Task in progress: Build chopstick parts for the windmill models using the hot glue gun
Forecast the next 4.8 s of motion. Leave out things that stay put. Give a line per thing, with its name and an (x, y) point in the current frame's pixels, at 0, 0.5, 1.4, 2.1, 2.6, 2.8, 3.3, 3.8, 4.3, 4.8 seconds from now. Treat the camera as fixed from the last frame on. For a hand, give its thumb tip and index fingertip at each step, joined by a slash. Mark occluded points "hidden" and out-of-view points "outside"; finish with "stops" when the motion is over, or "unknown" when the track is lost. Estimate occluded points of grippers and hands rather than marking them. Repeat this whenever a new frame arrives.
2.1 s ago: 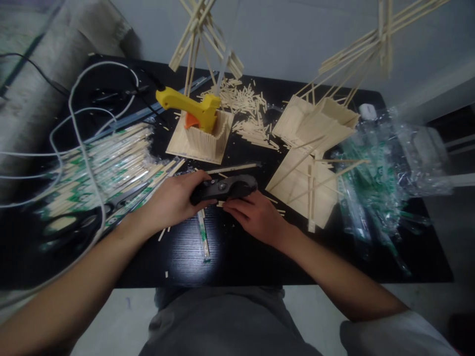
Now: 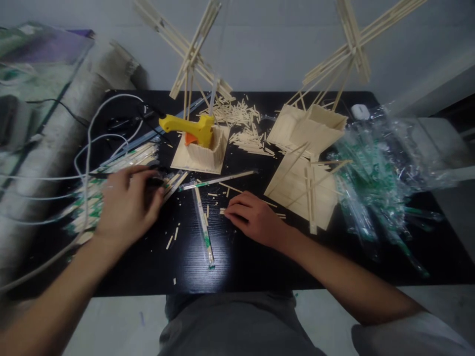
short cut chopstick piece: (208, 212) (208, 212) (220, 211) stops
left hand: (165, 191)/(160, 175) (207, 216)/(207, 204) (218, 217)/(222, 206) (217, 217)/(222, 206) (216, 217)/(221, 204) (215, 217)/(222, 205) (218, 214)/(222, 208) (218, 215)/(222, 210) (211, 219)/(214, 202) (212, 218)/(213, 206)

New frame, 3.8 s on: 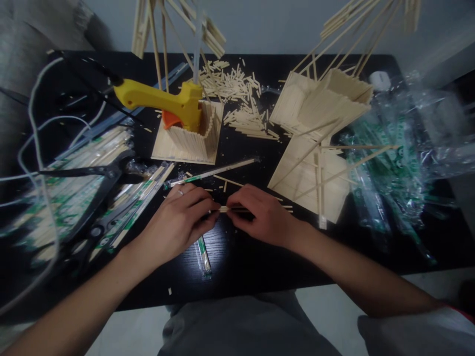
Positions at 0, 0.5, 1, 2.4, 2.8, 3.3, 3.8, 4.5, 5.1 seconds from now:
left hand: (214, 216)/(219, 209) (206, 221)/(208, 201) (207, 220)/(208, 206) (216, 221)/(204, 208) (216, 221)/(211, 209) (211, 220)/(216, 206) (214, 220)/(216, 208) (198, 221)/(200, 201) (125, 127)/(119, 105)

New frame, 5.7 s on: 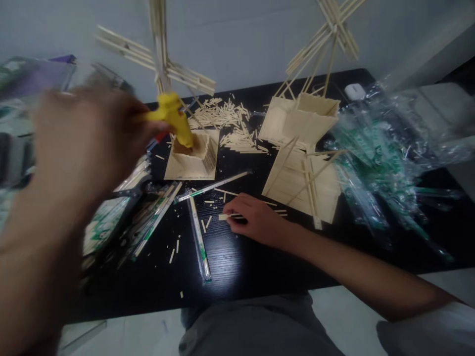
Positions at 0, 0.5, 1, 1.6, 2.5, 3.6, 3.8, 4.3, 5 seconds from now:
yellow hot glue gun: (169, 116) (163, 196) (179, 214) (181, 215) (185, 215) (181, 217) (182, 217) (188, 216) (191, 215)
left hand: (168, 132)/(151, 123) (173, 216)/(154, 226) (186, 230)/(182, 222) (186, 229)/(182, 225) (192, 229)/(184, 228) (187, 232)/(181, 228) (190, 232)/(181, 229) (195, 230)/(185, 231) (197, 230)/(188, 225)

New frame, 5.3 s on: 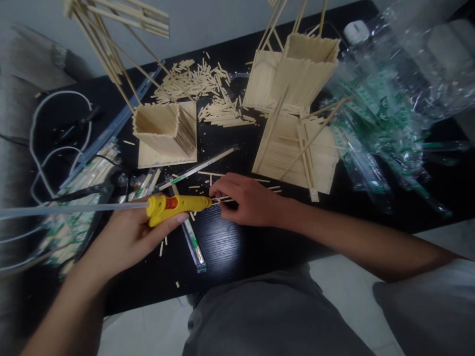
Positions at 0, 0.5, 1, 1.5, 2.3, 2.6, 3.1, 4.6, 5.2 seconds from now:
yellow hot glue gun: (174, 206) (175, 205) (178, 205) (172, 206) hidden hidden hidden (119, 119) (119, 119)

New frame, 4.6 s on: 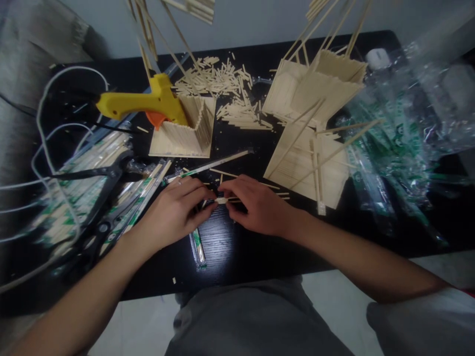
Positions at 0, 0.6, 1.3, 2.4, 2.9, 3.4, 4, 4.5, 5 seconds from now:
short cut chopstick piece: (204, 204) (202, 205) (210, 203) stops
left hand: (211, 207)/(213, 199) (200, 213)/(206, 194) (203, 214)/(202, 206) (205, 211)/(210, 198) (210, 212)/(212, 200) (210, 211)/(213, 203) (211, 211)/(210, 204) stops

